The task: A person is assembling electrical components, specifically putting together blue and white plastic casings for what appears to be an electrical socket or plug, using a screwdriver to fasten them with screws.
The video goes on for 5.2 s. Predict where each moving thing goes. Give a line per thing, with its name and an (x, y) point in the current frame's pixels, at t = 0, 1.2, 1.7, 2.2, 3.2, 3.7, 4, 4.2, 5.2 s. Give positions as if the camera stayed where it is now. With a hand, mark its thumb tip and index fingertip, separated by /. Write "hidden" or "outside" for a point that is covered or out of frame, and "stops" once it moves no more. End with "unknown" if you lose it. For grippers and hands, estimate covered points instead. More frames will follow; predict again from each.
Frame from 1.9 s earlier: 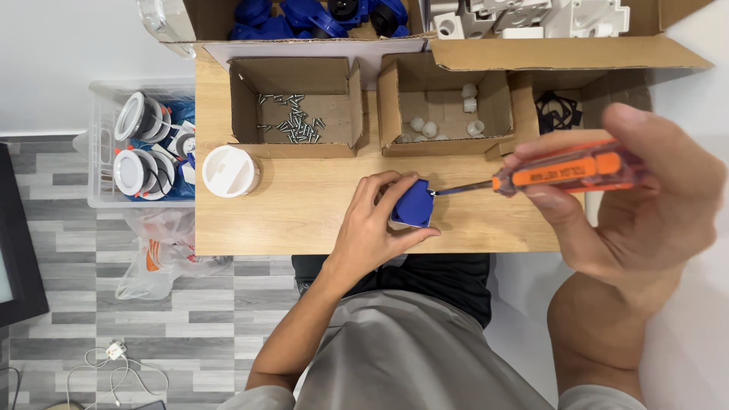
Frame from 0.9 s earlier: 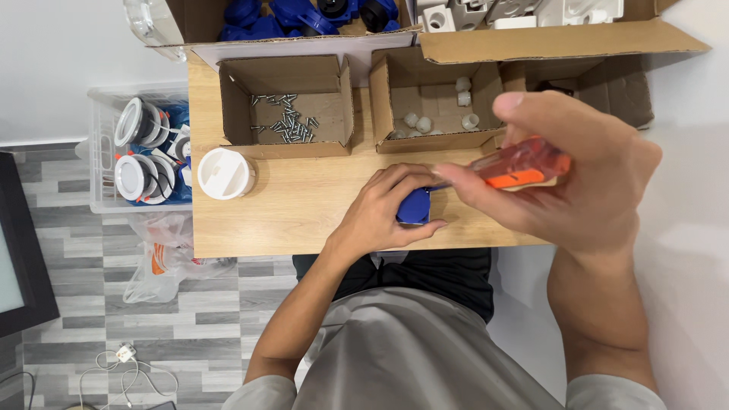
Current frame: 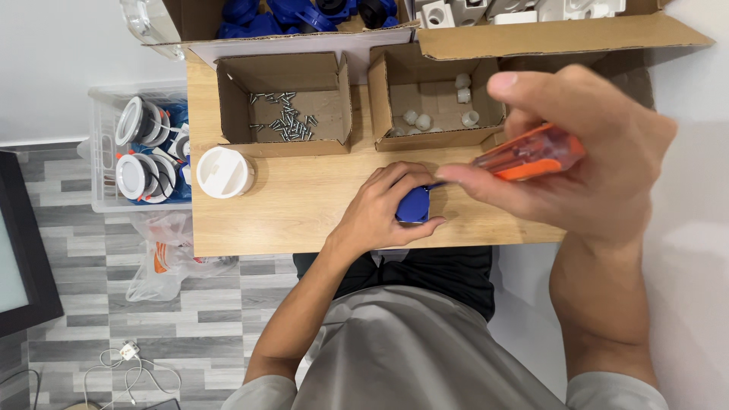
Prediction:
orange-handled screwdriver: (510, 159) (490, 172) (475, 177) (476, 177) (478, 173) (471, 175) (477, 171) (473, 176) (471, 177)
left hand: (445, 220)/(435, 180) (442, 220)/(431, 181) (445, 221)/(434, 183) (440, 223)/(432, 181) (440, 225)/(420, 184) (441, 225)/(427, 178) stops
right hand: (437, 165)/(507, 88) (417, 187)/(478, 121) (483, 188)/(463, 127) (408, 190)/(460, 124) (411, 180)/(462, 117) (491, 185)/(433, 133) (446, 184)/(459, 135) (425, 168)/(449, 131) (435, 206)/(454, 133)

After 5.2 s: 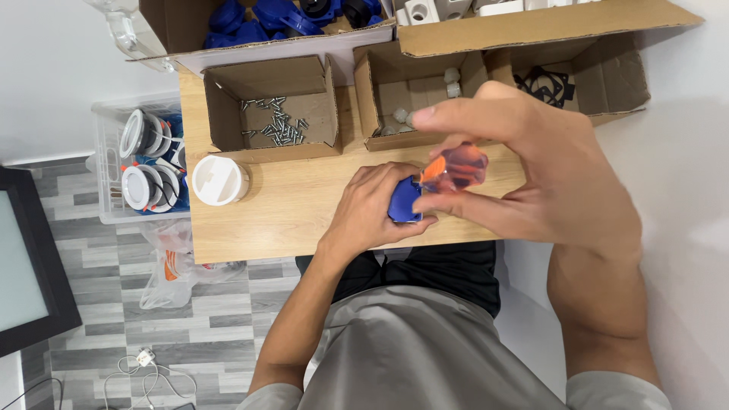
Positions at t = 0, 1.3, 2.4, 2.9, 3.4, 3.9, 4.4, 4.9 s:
orange-handled screwdriver: (449, 171) (492, 133) (421, 108) (531, 161) (547, 205) (542, 206) (532, 180) (524, 169)
blue and white socket casing: (404, 200) (401, 205) (387, 184) (385, 192) stops
small silver screw: hidden (397, 180) hidden (385, 190) hidden hidden hidden hidden
small silver screw: hidden hidden (295, 105) (353, 149) (347, 192) (353, 189) (382, 195) (390, 215)
left hand: (432, 220)/(416, 176) (427, 208)/(397, 178) (418, 199)/(395, 167) (331, 178)/(321, 154) (351, 194)/(355, 185) (358, 185)/(358, 175) (396, 200)/(392, 183) (390, 222)/(401, 179)
right hand: (416, 202)/(427, 127) (524, 153)/(519, 122) (449, 111)/(492, 93) (589, 173)/(631, 148) (609, 221)/(669, 208) (601, 224)/(666, 203) (579, 180)/(551, 134) (527, 170)/(607, 80)

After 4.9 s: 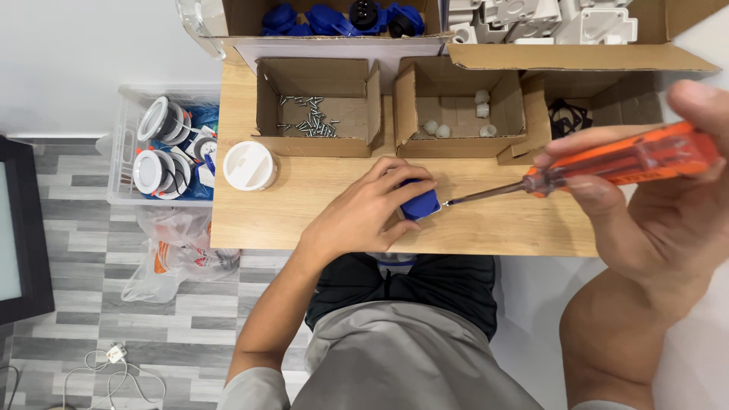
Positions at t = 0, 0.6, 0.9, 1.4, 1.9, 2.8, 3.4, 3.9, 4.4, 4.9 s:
orange-handled screwdriver: (581, 171) (540, 153) (532, 157) (535, 160) (542, 160) (532, 158) (528, 165) (516, 168) stops
blue and white socket casing: (418, 200) (425, 207) (429, 209) stops
small silver screw: (443, 205) (453, 194) (457, 198) stops
left hand: (418, 225)/(435, 185) (442, 241)/(439, 183) (452, 243)/(453, 191) stops
right hand: (581, 173)/(671, 95) (531, 159)/(586, 90) (512, 175)/(571, 91) (479, 148)/(566, 91) (547, 182)/(558, 94) (456, 184)/(547, 107) (493, 189)/(542, 115) (469, 147)/(526, 116) (519, 188)/(534, 109) (467, 169)/(533, 114)

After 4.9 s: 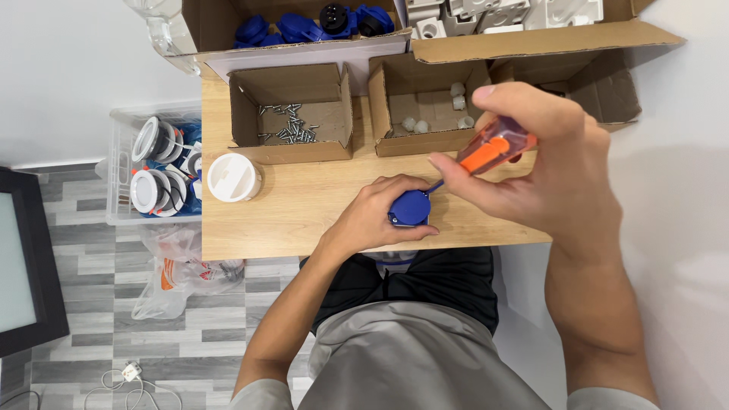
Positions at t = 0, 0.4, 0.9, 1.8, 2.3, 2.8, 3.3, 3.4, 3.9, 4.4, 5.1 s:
orange-handled screwdriver: (483, 154) (471, 158) (474, 162) (472, 157) (477, 162) (474, 158) (479, 171) (479, 166) (476, 159) (470, 148) (469, 164)
right hand: (433, 161)/(486, 100) (401, 169)/(466, 105) (448, 183)/(463, 120) (475, 176)/(458, 104) (427, 169)/(461, 120) (448, 165)/(455, 118) (466, 199)/(469, 133) (451, 194)/(473, 124) (406, 187)/(477, 111) (460, 173)/(476, 91) (410, 183)/(459, 116)

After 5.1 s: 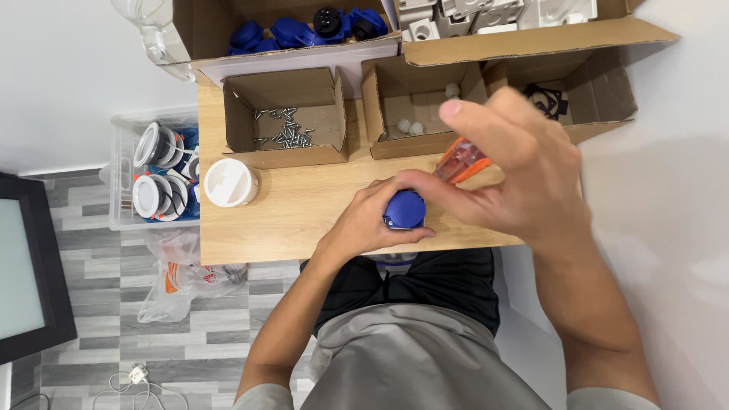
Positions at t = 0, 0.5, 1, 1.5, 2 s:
orange-handled screwdriver: (459, 163) (456, 158) (459, 161) (486, 181) (450, 127)
right hand: (401, 182)/(447, 114) (448, 177)/(450, 118) (409, 181)/(456, 123) (445, 185)/(499, 142) (488, 157)/(529, 101)

